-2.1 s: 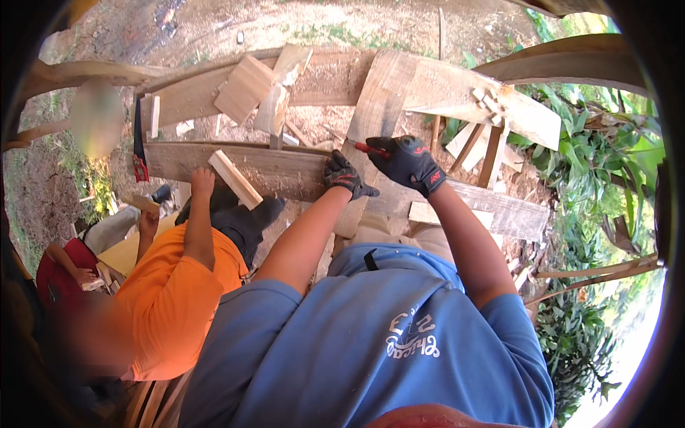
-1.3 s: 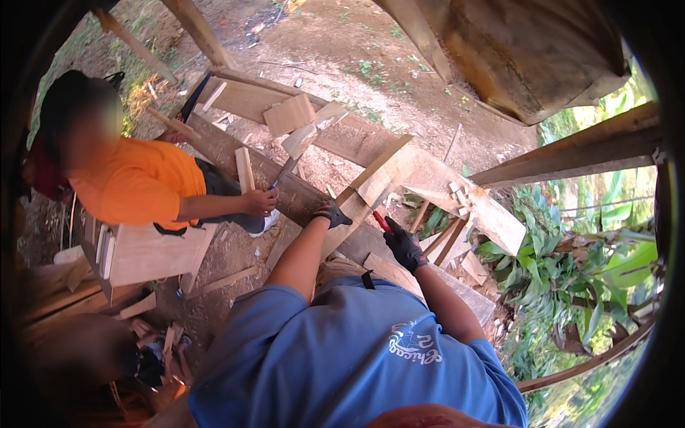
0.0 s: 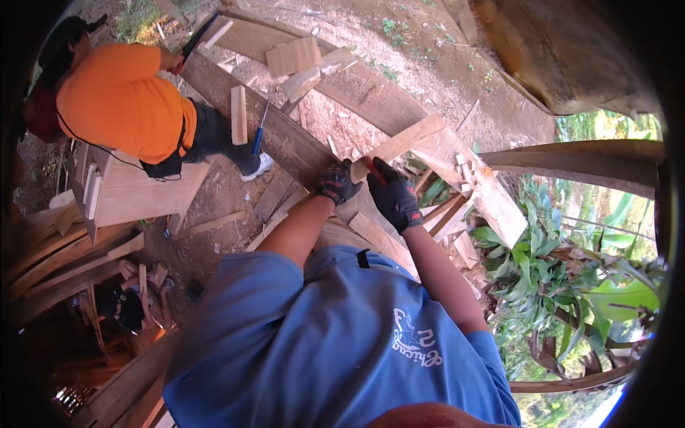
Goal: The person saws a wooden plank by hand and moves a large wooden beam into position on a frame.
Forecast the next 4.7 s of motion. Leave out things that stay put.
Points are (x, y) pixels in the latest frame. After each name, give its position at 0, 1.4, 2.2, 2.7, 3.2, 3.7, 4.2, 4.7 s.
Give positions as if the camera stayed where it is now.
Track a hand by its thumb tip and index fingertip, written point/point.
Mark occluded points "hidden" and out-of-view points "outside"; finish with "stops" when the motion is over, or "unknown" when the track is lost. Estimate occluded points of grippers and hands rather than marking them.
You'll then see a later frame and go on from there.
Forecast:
red-handled hand saw: (367, 163) (370, 161) (367, 161) (355, 144) (358, 147) (385, 168) (372, 155) (355, 144)
right hand: (371, 176)/(376, 161) (389, 184)/(390, 166) (375, 182)/(378, 165) (360, 158)/(358, 145) (369, 166)/(372, 153) (410, 189)/(411, 173) (386, 171)/(381, 154) (361, 158)/(359, 145)

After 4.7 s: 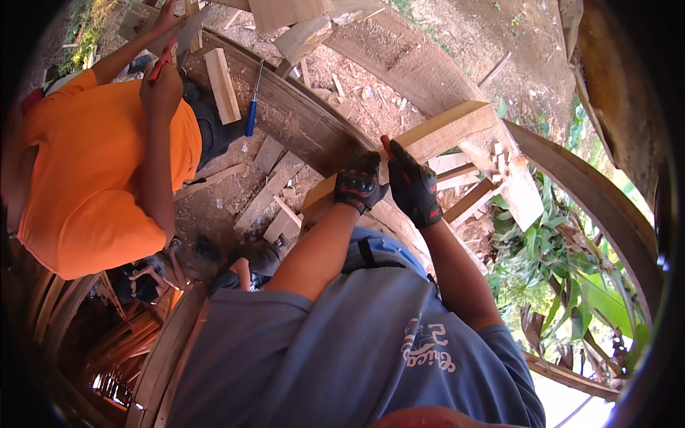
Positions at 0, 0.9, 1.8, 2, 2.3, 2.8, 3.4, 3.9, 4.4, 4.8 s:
red-handled hand saw: (384, 140) (432, 222) (390, 154) (394, 155) (393, 155) (440, 231) (407, 179) (383, 142) (395, 164) (447, 247)
right hand: (393, 161)/(389, 141) (458, 266)/(458, 241) (399, 176)/(403, 155) (406, 185)/(409, 164) (409, 188)/(414, 170) (460, 267)/(464, 245) (420, 204)/(417, 179) (393, 160)/(390, 143) (412, 189)/(411, 169) (463, 287)/(465, 267)

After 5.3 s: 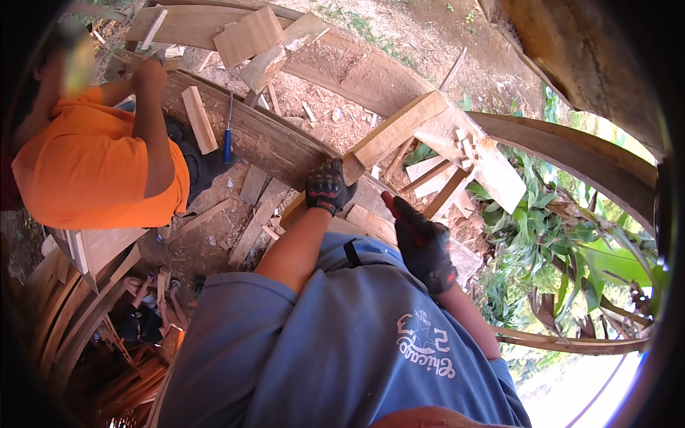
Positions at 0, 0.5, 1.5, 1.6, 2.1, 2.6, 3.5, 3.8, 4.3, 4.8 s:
red-handled hand saw: (384, 195) (350, 158) (362, 162) (371, 172) (391, 197) (345, 146) (397, 190) (370, 165) (377, 185) (349, 149)
right hand: (402, 224)/(397, 198) (360, 182)/(355, 158) (380, 193)/(381, 172) (393, 199)/(393, 178) (414, 227)/(410, 201) (354, 161)/(345, 145) (439, 218)/(434, 198) (410, 170)/(403, 157) (388, 222)/(383, 189) (358, 172)/(352, 148)

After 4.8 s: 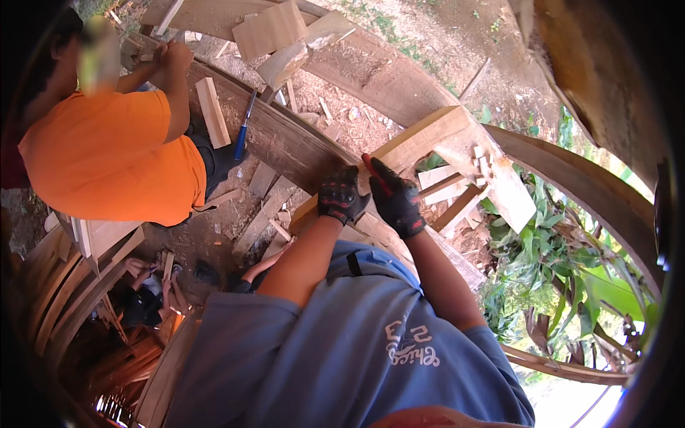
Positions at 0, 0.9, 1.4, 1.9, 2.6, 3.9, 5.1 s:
red-handled hand saw: (366, 158) (394, 201) (395, 206) (363, 155) (386, 189) (394, 202) (378, 167)
right hand: (374, 183)/(369, 158) (417, 234)/(418, 210) (410, 232)/(406, 208) (370, 173)/(368, 155) (403, 227)/(402, 203) (408, 228)/(404, 203) (396, 200)/(403, 180)

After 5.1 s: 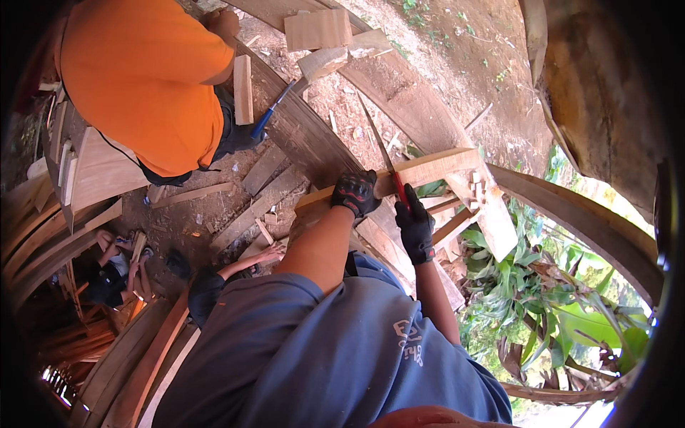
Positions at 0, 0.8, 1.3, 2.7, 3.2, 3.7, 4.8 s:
red-handled hand saw: (392, 171) (440, 261) (427, 251) (376, 149) (425, 226) (411, 216) (389, 167)
right hand: (403, 204)/(412, 187) (452, 310)/(461, 288) (435, 287)/(439, 266) (377, 149)/(381, 154) (447, 269)/(448, 248) (431, 250)/(426, 233) (402, 191)/(403, 178)

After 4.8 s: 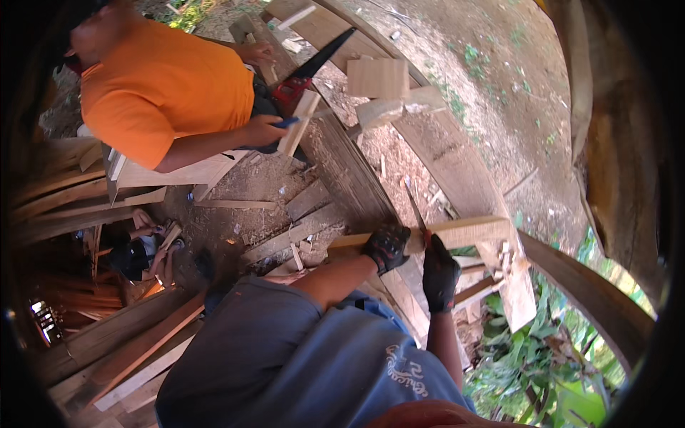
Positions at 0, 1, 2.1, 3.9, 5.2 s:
red-handled hand saw: (423, 227) (421, 260) (439, 303) (437, 269) (430, 266)
right hand: (430, 252)/(434, 240) (418, 280)/(427, 264) (444, 343)/(454, 328) (448, 299)/(448, 282) (425, 308)/(443, 281)

